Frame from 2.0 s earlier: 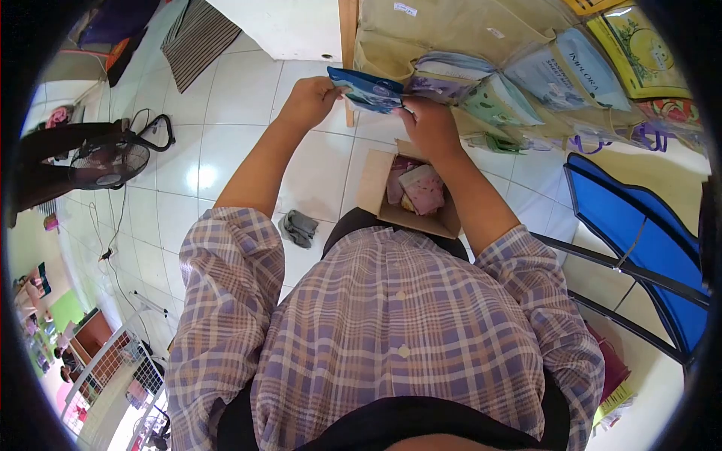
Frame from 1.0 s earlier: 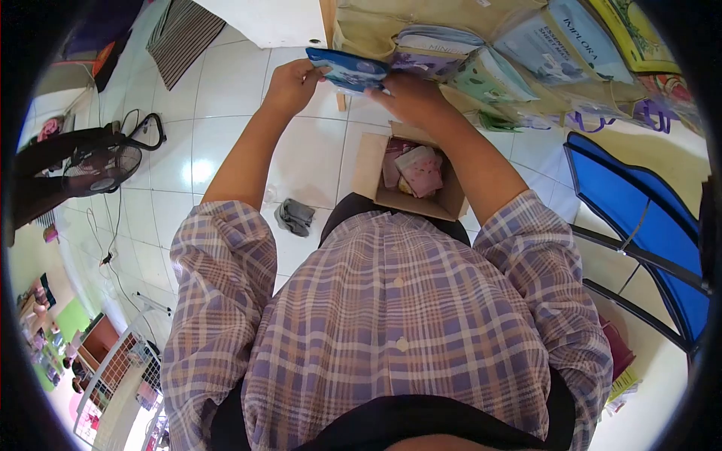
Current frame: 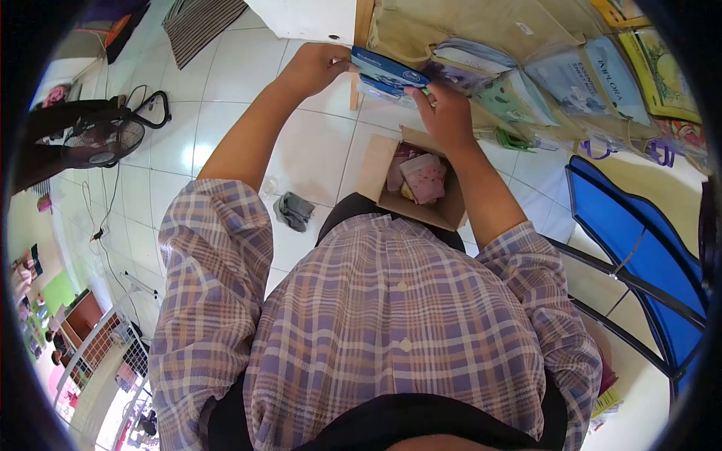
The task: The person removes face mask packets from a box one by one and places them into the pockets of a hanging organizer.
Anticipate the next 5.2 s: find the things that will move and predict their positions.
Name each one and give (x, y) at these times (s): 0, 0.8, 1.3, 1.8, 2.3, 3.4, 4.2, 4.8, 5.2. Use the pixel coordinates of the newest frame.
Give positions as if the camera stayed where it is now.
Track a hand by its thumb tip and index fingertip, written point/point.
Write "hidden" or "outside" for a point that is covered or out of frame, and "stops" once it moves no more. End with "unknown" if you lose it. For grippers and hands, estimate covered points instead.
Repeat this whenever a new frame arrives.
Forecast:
blue face mask packets: (387, 72) (389, 84) (395, 92) (404, 90) (375, 76) stops
pink peach-print mask packets: (423, 178) (423, 178) (423, 178) (423, 178) (423, 178) (401, 179) (407, 195) (406, 184) (441, 172)
left hand: (349, 64)/(353, 62) (367, 75)/(364, 66) (357, 77)/(365, 75) (348, 88)/(371, 78) (395, 159)/(399, 149) (394, 183)/(396, 183) (391, 175)/(390, 179) (389, 170)/(387, 170) (419, 135)/(417, 136)
right hand: (406, 93)/(419, 91) (408, 89)/(414, 85) (404, 96)/(395, 85) (409, 106)/(401, 89) (422, 170)/(423, 166) (402, 184)/(408, 175) (418, 194)/(422, 186) (417, 185)/(417, 178) (451, 165)/(454, 154)

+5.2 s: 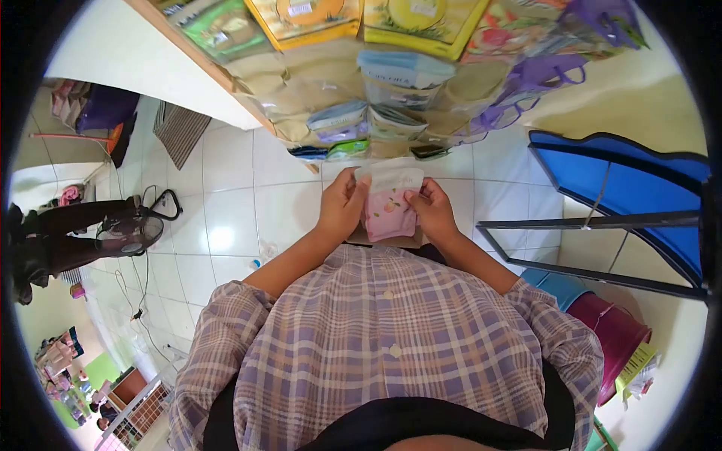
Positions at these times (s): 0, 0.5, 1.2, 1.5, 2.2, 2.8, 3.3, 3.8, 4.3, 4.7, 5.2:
pink peach-print mask packets: (390, 203) (405, 191) (447, 147) (451, 148) (438, 162) (436, 104) (420, 109) (414, 107) (420, 105) (423, 110) (428, 115)
left hand: (365, 179)/(366, 180) (372, 147)/(374, 158) (415, 170)/(417, 161) (419, 172)/(413, 161) (414, 176)/(414, 162) (414, 117)/(414, 113) (399, 114)/(398, 107) (390, 112)/(388, 101) (395, 111)/(387, 106) (403, 113)/(389, 109) (408, 113)/(402, 108)
right hand: (406, 193)/(407, 183) (437, 148)/(419, 159) (478, 146)/(464, 153) (479, 150)/(465, 154) (461, 176)/(453, 171) (473, 110)/(468, 103) (460, 115)/(454, 103) (456, 120)/(453, 113) (451, 118)/(451, 115) (450, 122)/(454, 117) (456, 117)/(460, 114)

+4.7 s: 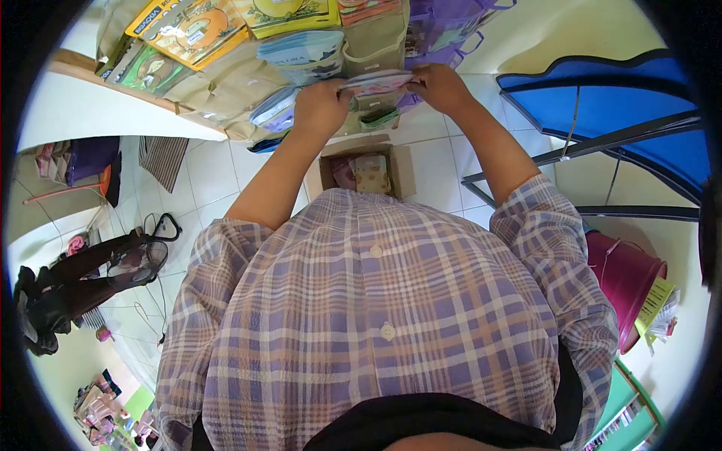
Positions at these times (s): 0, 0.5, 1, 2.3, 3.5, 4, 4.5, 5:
pink peach-print mask packets: (377, 83) (383, 86) (380, 93) (378, 95) (413, 87) stops
yellow floral mask packets: (372, 174) (372, 174) (372, 174) (372, 174) (382, 188) (384, 192) (381, 179) (355, 145)
left hand: (354, 89)/(341, 89) (358, 87)/(352, 84) (360, 93)/(362, 87) (358, 98)/(356, 94) (371, 208)/(370, 196) (376, 203)/(377, 202) (363, 186)/(367, 189) (324, 132)/(333, 136)
right hand: (406, 89)/(410, 83) (410, 82)/(415, 78) (406, 82)/(408, 78) (405, 83)/(402, 79) (380, 204)/(386, 194) (392, 200)/(396, 196) (401, 178)/(395, 172) (387, 136)/(381, 134)

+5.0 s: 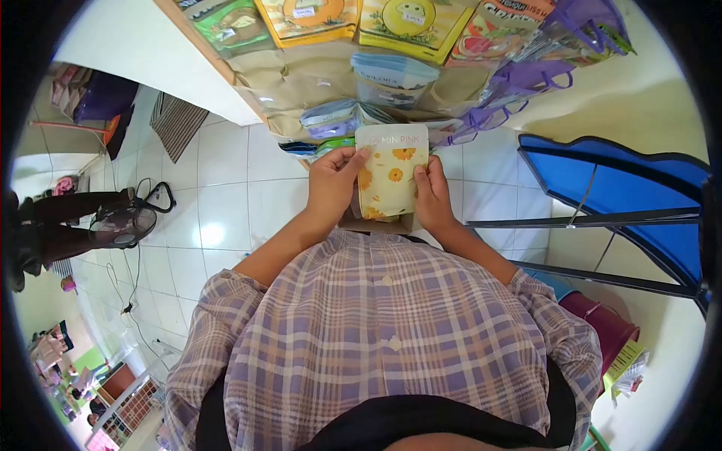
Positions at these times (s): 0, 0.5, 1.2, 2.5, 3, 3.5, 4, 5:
yellow floral mask packets: (391, 170) (398, 161) (344, 135) (302, 106) (308, 106) (311, 107) (310, 112) (328, 113)
left hand: (363, 150)/(369, 155) (362, 154)/(370, 165) (300, 150)/(303, 145) (279, 127)/(276, 122) (281, 130)/(277, 126) (282, 130)/(279, 131) (279, 134)/(278, 131) (291, 136)/(286, 128)
right hand: (416, 168)/(410, 164) (436, 158)/(413, 154) (359, 153)/(356, 141) (338, 126)/(330, 119) (340, 127)/(346, 123) (339, 130)/(350, 127) (333, 132)/(341, 128) (337, 139)/(352, 130)

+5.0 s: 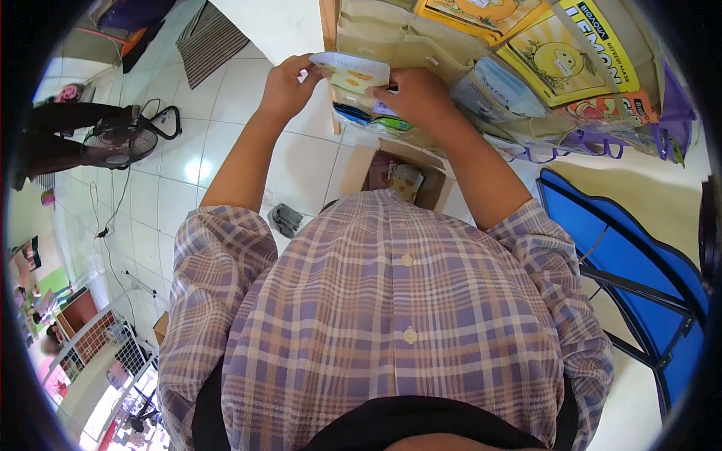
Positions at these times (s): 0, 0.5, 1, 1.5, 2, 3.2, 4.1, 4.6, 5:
yellow floral mask packets: (352, 73) (357, 74) (361, 83) (363, 91) (377, 96) (338, 75) stops
yellow floral mask packets: (405, 182) (405, 182) (405, 182) (405, 182) (405, 182) (408, 190) (424, 172) (431, 154) (423, 157)
left hand: (323, 74)/(321, 65) (328, 69)/(328, 58) (342, 66)/(340, 61) (347, 78)/(347, 74) (362, 88)/(362, 84) (392, 211)/(390, 201) (400, 161)/(399, 171) (397, 150)/(405, 159) (384, 121)/(384, 131)
right hand: (375, 91)/(390, 89) (377, 85)/(396, 83) (382, 83)/(387, 73) (389, 89)/(391, 87) (393, 95)/(395, 92) (400, 207)/(406, 201) (435, 168)/(426, 169) (447, 139)/(423, 140) (437, 148)/(426, 139)

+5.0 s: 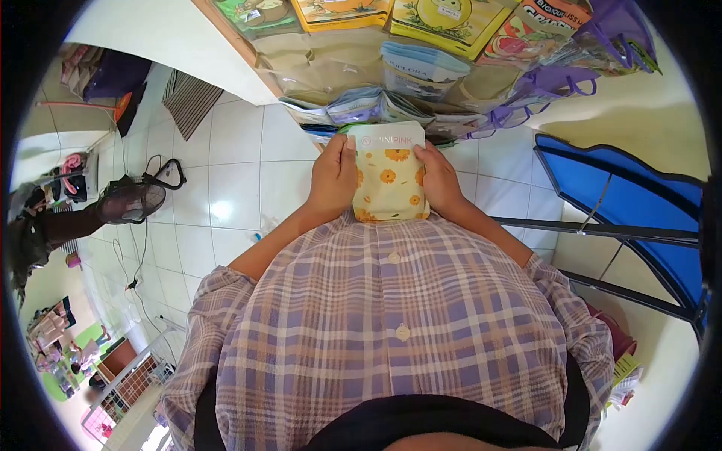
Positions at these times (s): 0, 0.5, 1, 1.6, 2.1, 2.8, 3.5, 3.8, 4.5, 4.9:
yellow floral mask packets: (388, 171) (391, 166) (391, 136) (392, 128) (387, 132) (372, 128) (373, 146) (374, 145) (355, 120) (316, 67)
left hand: (352, 141)/(356, 149) (363, 153)/(362, 166) (358, 140)/(368, 145) (360, 161)/(375, 162) (342, 124)/(353, 131) (338, 120)/(348, 124) (330, 125)/(347, 130) (334, 129)/(351, 134) (326, 121)/(339, 116) (272, 72)/(283, 63)
right hand: (415, 151)/(405, 143) (419, 148)/(410, 152) (423, 124)/(409, 133) (429, 115)/(407, 118) (423, 120)/(408, 127) (400, 106)/(389, 105) (397, 100)/(375, 108) (388, 98)/(366, 111) (366, 67)/(347, 87) (359, 91)/(357, 79)

